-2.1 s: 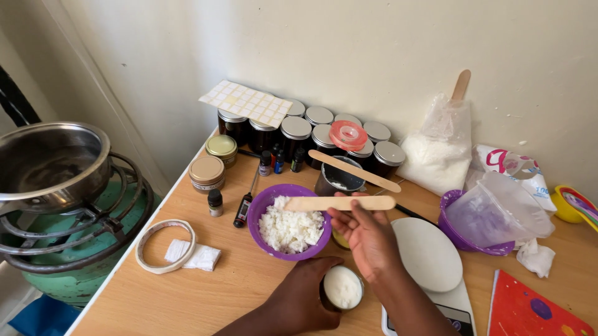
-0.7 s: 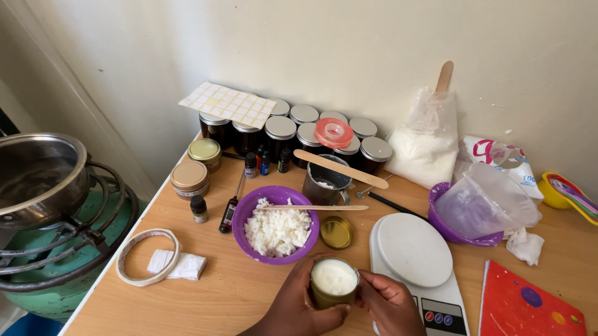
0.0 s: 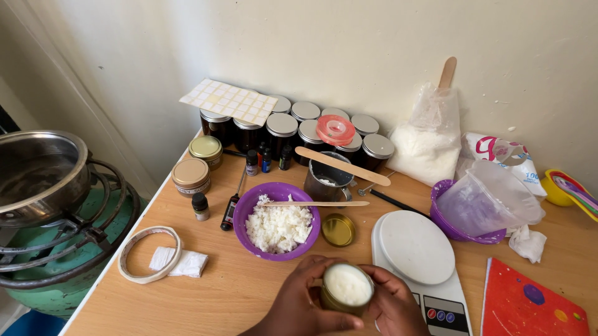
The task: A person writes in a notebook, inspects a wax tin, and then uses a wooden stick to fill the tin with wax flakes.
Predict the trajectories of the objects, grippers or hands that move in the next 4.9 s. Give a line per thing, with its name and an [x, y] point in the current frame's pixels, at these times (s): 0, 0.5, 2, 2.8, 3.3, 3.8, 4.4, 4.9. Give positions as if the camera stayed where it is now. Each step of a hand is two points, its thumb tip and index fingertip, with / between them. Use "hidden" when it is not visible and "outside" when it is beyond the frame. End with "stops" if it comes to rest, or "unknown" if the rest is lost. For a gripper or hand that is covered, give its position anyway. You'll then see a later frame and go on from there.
round olive-gold tin filled with white wax: [347, 288] [351, 277] [357, 287] stops
left hand: [359, 325]/[350, 265] [340, 289]/[349, 255] [330, 294]/[346, 261] [332, 297]/[349, 264] [331, 296]/[347, 265] stops
right hand: [364, 285]/[355, 267] [362, 291]/[356, 258] [362, 312]/[355, 264] [360, 320]/[357, 262] stops

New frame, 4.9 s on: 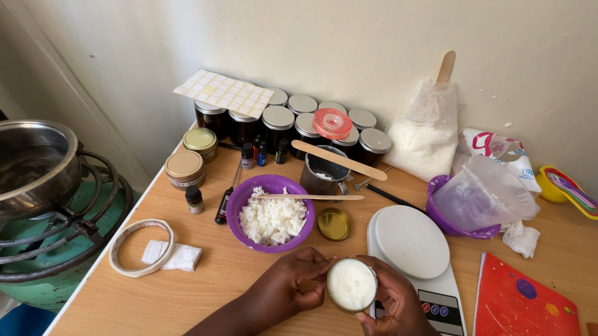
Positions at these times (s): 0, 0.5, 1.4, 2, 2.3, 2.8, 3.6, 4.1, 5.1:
round olive-gold tin filled with white wax: [352, 286] [352, 286] [351, 285] [351, 289] [352, 290] [355, 291] [359, 296] [349, 281] [353, 287]
left hand: [326, 287]/[342, 264] [325, 287]/[342, 264] [323, 288]/[341, 258] [325, 281]/[338, 264] [326, 280]/[339, 264] [326, 289]/[341, 264] [330, 290]/[325, 292] [323, 275]/[315, 272] [325, 286]/[314, 285]
right hand: [355, 313]/[353, 261] [355, 314]/[352, 261] [354, 313]/[351, 253] [354, 317]/[354, 258] [353, 316]/[356, 257] [358, 319]/[357, 257] [362, 329]/[364, 262] [358, 308]/[369, 246] [338, 310]/[343, 269]

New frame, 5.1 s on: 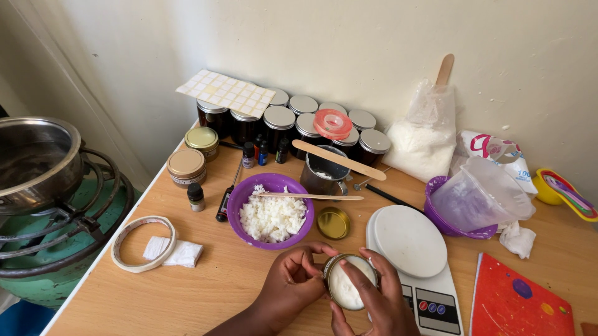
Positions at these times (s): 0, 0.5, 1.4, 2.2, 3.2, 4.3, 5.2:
round olive-gold tin filled with white wax: [350, 282] [348, 281] [350, 278] [350, 285] [358, 269] [334, 277] [334, 277]
left hand: [324, 282]/[313, 279] [321, 279]/[311, 277] [321, 278]/[311, 276] [321, 268]/[308, 272] [311, 294]/[328, 310] [291, 272]/[303, 281] [330, 291]/[343, 284]
right hand: [336, 305]/[341, 264] [332, 304]/[356, 260] [336, 302]/[339, 259] [330, 314]/[351, 256] [343, 289]/[359, 245] [330, 294]/[340, 256] [342, 295]/[344, 299]

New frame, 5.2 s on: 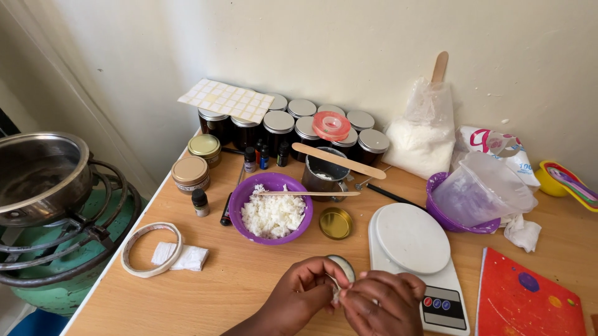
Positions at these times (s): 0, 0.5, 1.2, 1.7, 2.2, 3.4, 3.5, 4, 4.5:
left hand: [333, 290]/[345, 283] [343, 283]/[348, 275] [338, 294]/[352, 286] [339, 288]/[343, 269] [308, 271]/[330, 256] [339, 312]/[323, 248] [342, 318]/[323, 244] [319, 257]/[307, 267] [308, 255]/[295, 283]
right hand: [343, 292]/[345, 297] [344, 292]/[342, 281] [354, 290]/[343, 287] [340, 298]/[338, 280] [583, 262]/[588, 256] [441, 230]/[437, 224] [393, 250]/[389, 241] [376, 262]/[373, 259] [390, 219]/[390, 209]

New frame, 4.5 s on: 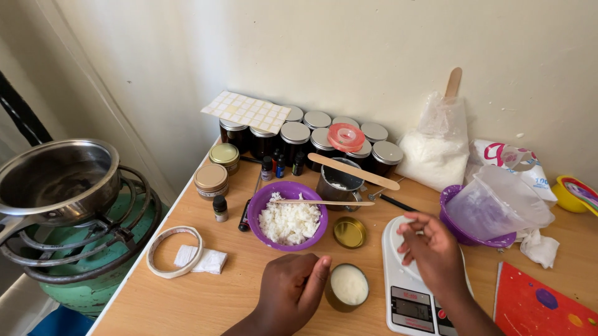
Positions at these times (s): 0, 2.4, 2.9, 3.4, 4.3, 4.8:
flat wooden stick with waxy tip: [324, 202] [324, 198] [379, 190] [398, 247] [432, 264] [441, 262]
right hand: [405, 228]/[405, 219] [353, 210]/[352, 204] [413, 209]/[411, 208] [437, 246]/[432, 247] [473, 254]/[457, 245] [464, 252]/[469, 235]

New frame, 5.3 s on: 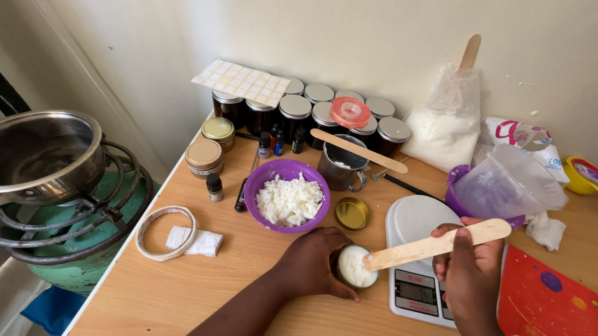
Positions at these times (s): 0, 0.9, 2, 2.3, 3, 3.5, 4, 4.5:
round olive-gold tin filled with white wax: [356, 268] [358, 301] stops
flat wooden stick with waxy tip: [436, 245] [442, 248] [446, 247] [448, 246] [447, 247] stops
left hand: [356, 303]/[354, 253] [356, 251]/[356, 248] [337, 217]/[344, 218] [367, 259]/[370, 254] [305, 188]/[297, 194] [285, 194]/[285, 178] [336, 249]/[345, 252] [327, 255]/[339, 251]
right hand: [463, 231]/[465, 226] [479, 231]/[473, 223] [484, 232]/[479, 223] [486, 232]/[481, 223] [484, 233]/[479, 223] stops

